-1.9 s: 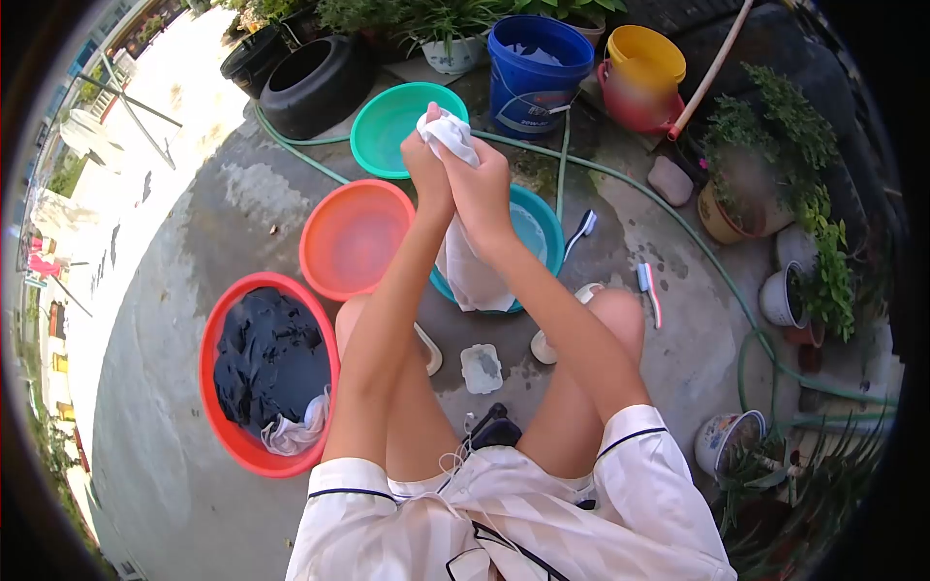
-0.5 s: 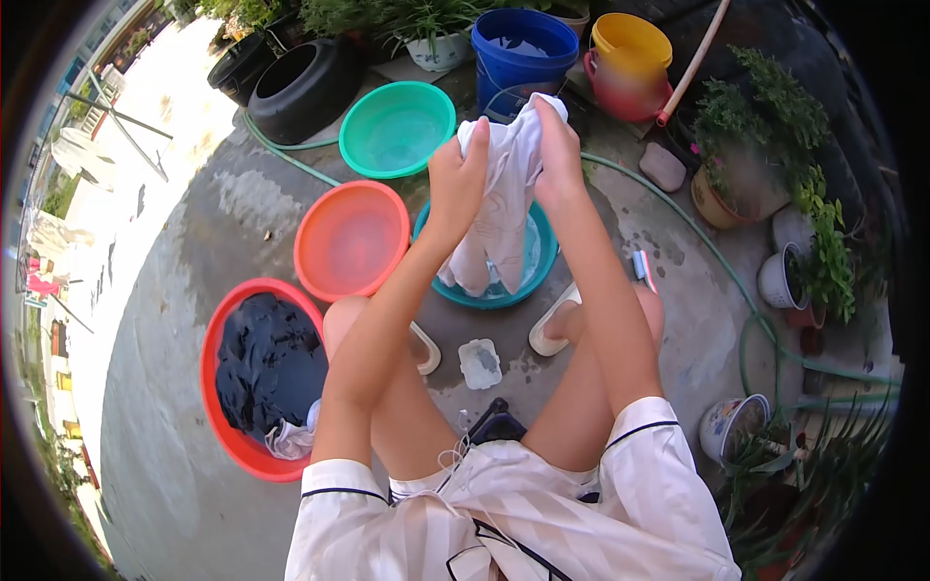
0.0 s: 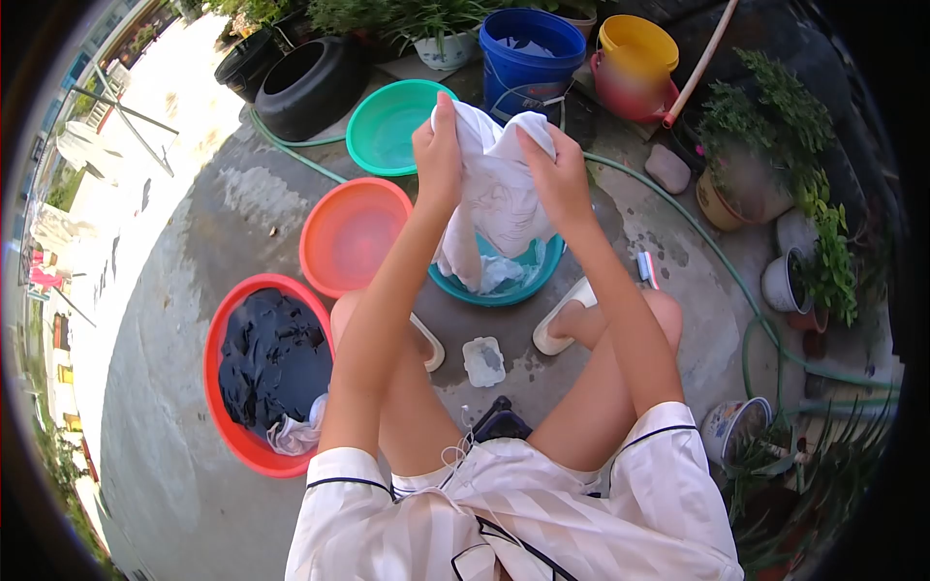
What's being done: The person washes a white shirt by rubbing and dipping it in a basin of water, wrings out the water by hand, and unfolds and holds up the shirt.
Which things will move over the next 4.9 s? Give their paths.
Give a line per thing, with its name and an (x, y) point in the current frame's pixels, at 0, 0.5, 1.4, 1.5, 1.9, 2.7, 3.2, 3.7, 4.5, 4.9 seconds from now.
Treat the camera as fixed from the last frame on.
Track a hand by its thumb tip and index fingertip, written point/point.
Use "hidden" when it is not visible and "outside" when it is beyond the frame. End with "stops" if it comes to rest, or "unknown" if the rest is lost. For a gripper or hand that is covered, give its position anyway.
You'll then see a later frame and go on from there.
white shirt with printed doodles: (497, 189) (488, 216) (489, 236) (473, 212) (475, 210) (491, 246) (487, 242) (452, 205) (461, 205) (489, 242)
left hand: (442, 98)/(469, 126) (484, 106)/(489, 143) (513, 141)/(493, 167) (478, 117)/(468, 148) (473, 108)/(469, 147) (535, 145)/(513, 169) (508, 127)/(492, 155) (432, 92)/(441, 132) (456, 107)/(459, 142) (520, 133)/(504, 162)
right hand: (520, 128)/(516, 139) (506, 124)/(481, 134) (510, 131)/(493, 136) (494, 129)/(475, 136) (493, 131)/(468, 133) (523, 123)/(501, 130) (520, 119)/(499, 124) (458, 125)/(438, 128) (482, 120)/(459, 121) (522, 124)/(501, 131)

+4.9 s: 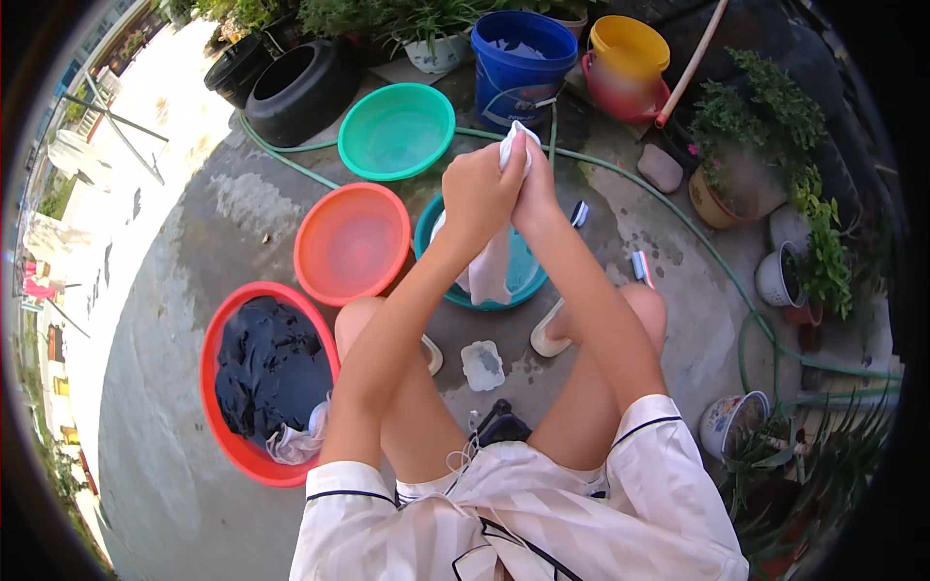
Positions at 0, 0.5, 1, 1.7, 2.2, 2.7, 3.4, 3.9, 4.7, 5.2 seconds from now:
white shirt with printed doodles: (491, 250) (503, 252) (465, 215) (460, 213) (484, 251) (494, 251) (493, 244) (478, 211) (476, 217) (500, 241)
left hand: (523, 141)/(506, 169) (539, 150)/(520, 175) (454, 103)/(460, 144) (445, 103)/(446, 145) (519, 150)/(498, 176) (522, 139)/(504, 172) (528, 140)/(506, 171) (463, 109)/(467, 148) (471, 105)/(474, 149) (528, 129)/(516, 163)
right hand: (522, 131)/(501, 138) (532, 139)/(511, 140) (472, 144)/(452, 148) (473, 132)/(453, 133) (506, 132)/(485, 135) (522, 146)/(501, 145) (518, 121)/(496, 125) (493, 137)/(484, 136) (487, 162)/(477, 163) (526, 141)/(514, 138)

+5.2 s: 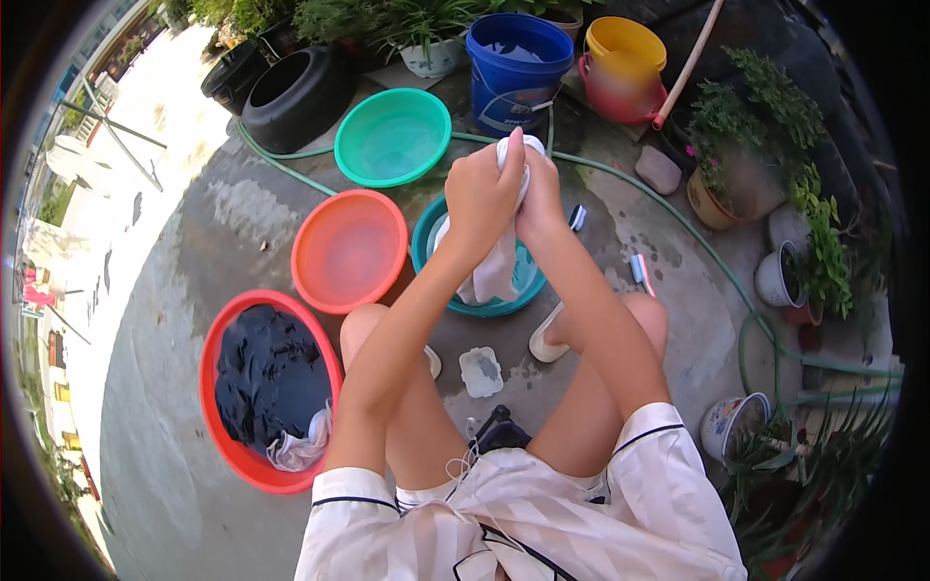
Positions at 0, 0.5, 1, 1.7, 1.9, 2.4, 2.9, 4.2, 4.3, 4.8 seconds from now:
white shirt with printed doodles: (494, 250) (489, 250) (467, 226) (477, 232) (488, 256) (494, 259) (468, 228) (491, 270) (489, 241) (479, 227)
left hand: (521, 135)/(509, 170) (511, 130)/(500, 165) (456, 113)/(463, 153) (480, 120)/(475, 159) (520, 144)/(504, 181) (518, 142)/(506, 179) (464, 117)/(467, 155) (532, 164)/(511, 195) (498, 132)/(495, 173) (468, 107)/(476, 149)
right hand: (519, 147)/(507, 144) (506, 145)/(490, 146) (479, 157)/(467, 155) (491, 160)/(482, 156) (512, 142)/(498, 145) (511, 148)/(501, 148) (487, 161)/(476, 151) (512, 154)/(506, 149) (504, 157)/(496, 148) (494, 151)/(484, 146)

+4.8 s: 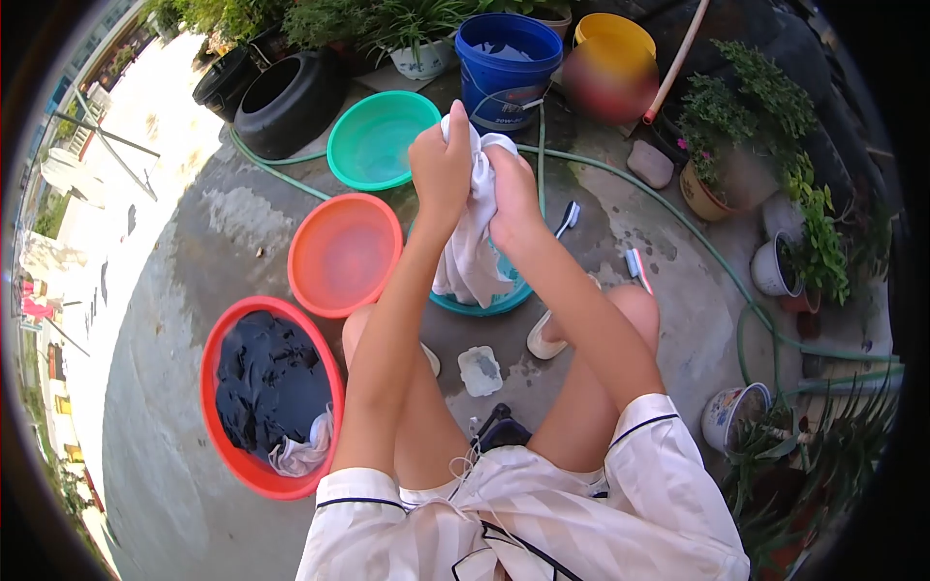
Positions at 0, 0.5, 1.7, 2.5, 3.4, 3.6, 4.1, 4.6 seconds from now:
white shirt with printed doodles: (472, 225) (484, 256) (496, 246) (492, 225) (472, 226) (498, 230) (463, 224) (481, 218)
left hand: (458, 107)/(467, 149) (499, 135)/(494, 172) (502, 135)/(499, 170) (490, 129)/(498, 166) (459, 117)/(470, 153) (501, 134)/(500, 164) (444, 116)/(462, 155) (465, 122)/(481, 162)
right hand: (485, 149)/(475, 145) (499, 141)/(488, 139) (510, 123)/(505, 115) (507, 129)/(502, 123) (481, 148)/(480, 142) (516, 127)/(511, 122) (469, 152)/(464, 151) (489, 133)/(485, 130)

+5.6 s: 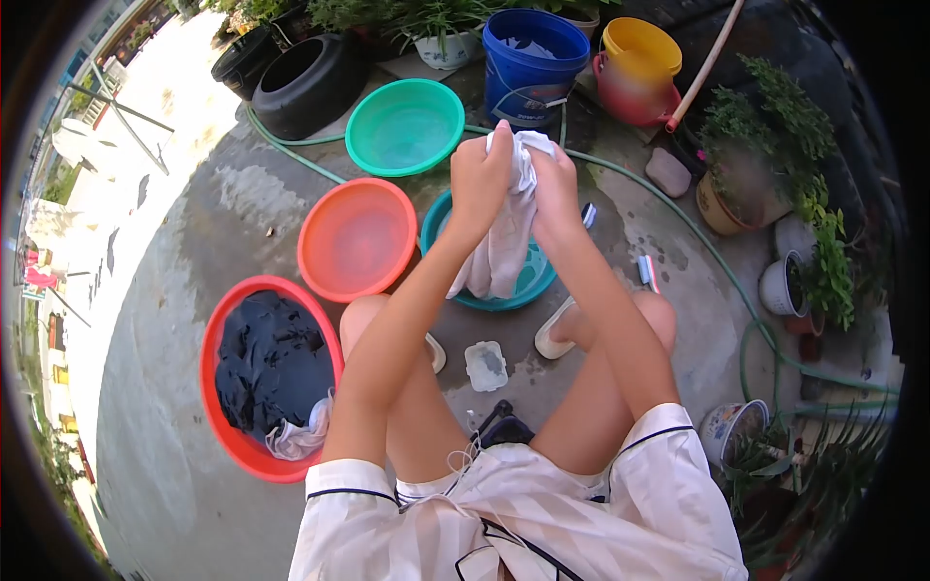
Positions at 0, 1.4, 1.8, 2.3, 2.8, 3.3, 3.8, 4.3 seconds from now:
white shirt with printed doodles: (509, 218) (507, 210) (513, 210) (511, 246) (499, 213) (487, 212) (524, 202) (514, 214)
left hand: (502, 123)/(506, 164) (493, 114)/(504, 156) (505, 120)/(513, 159) (536, 145)/(531, 179) (484, 113)/(496, 148) (464, 95)/(484, 133) (508, 103)/(524, 145) (521, 118)/(524, 160)
right hand: (524, 140)/(519, 139) (520, 124)/(518, 121) (527, 122)/(525, 118) (532, 131)/(529, 124) (509, 130)/(506, 125) (495, 134)/(495, 132) (526, 111)/(525, 107) (531, 123)/(525, 115)

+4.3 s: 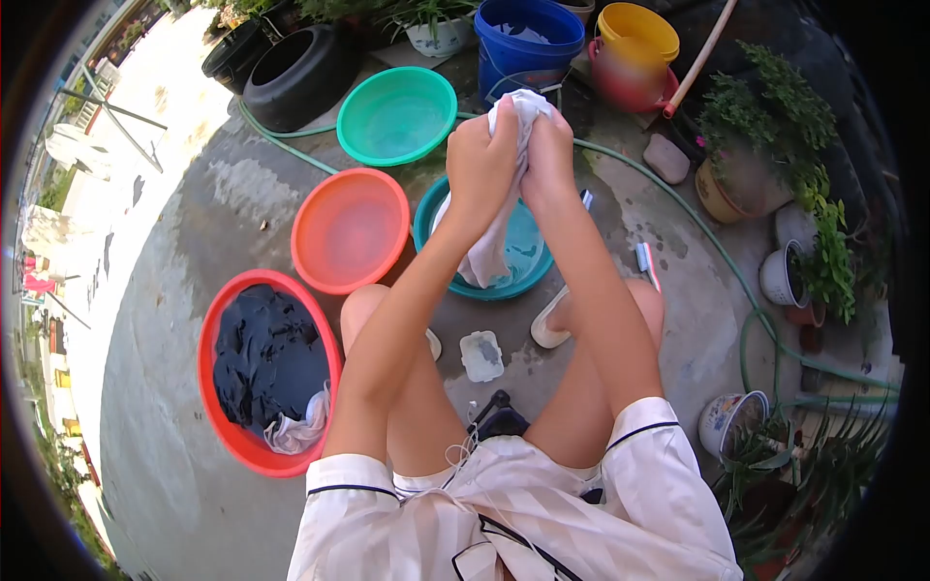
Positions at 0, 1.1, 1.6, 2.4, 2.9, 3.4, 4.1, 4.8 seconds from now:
white shirt with printed doodles: (503, 203) (518, 174) (521, 155) (498, 167) (491, 184) (513, 129) (489, 197) (479, 248)
left hand: (508, 103)/(513, 147) (500, 109)/(494, 143) (499, 226)/(498, 180) (444, 139)/(449, 131) (458, 107)/(465, 111) (367, 69)/(390, 55) (472, 179)/(468, 178) (474, 264)/(472, 233)
right hand: (520, 107)/(514, 99) (581, 64)/(575, 61) outside (561, 93)/(574, 76) (481, 212)/(494, 189) (618, 16)/(605, 12) (511, 132)/(511, 135) (494, 263)/(495, 241)

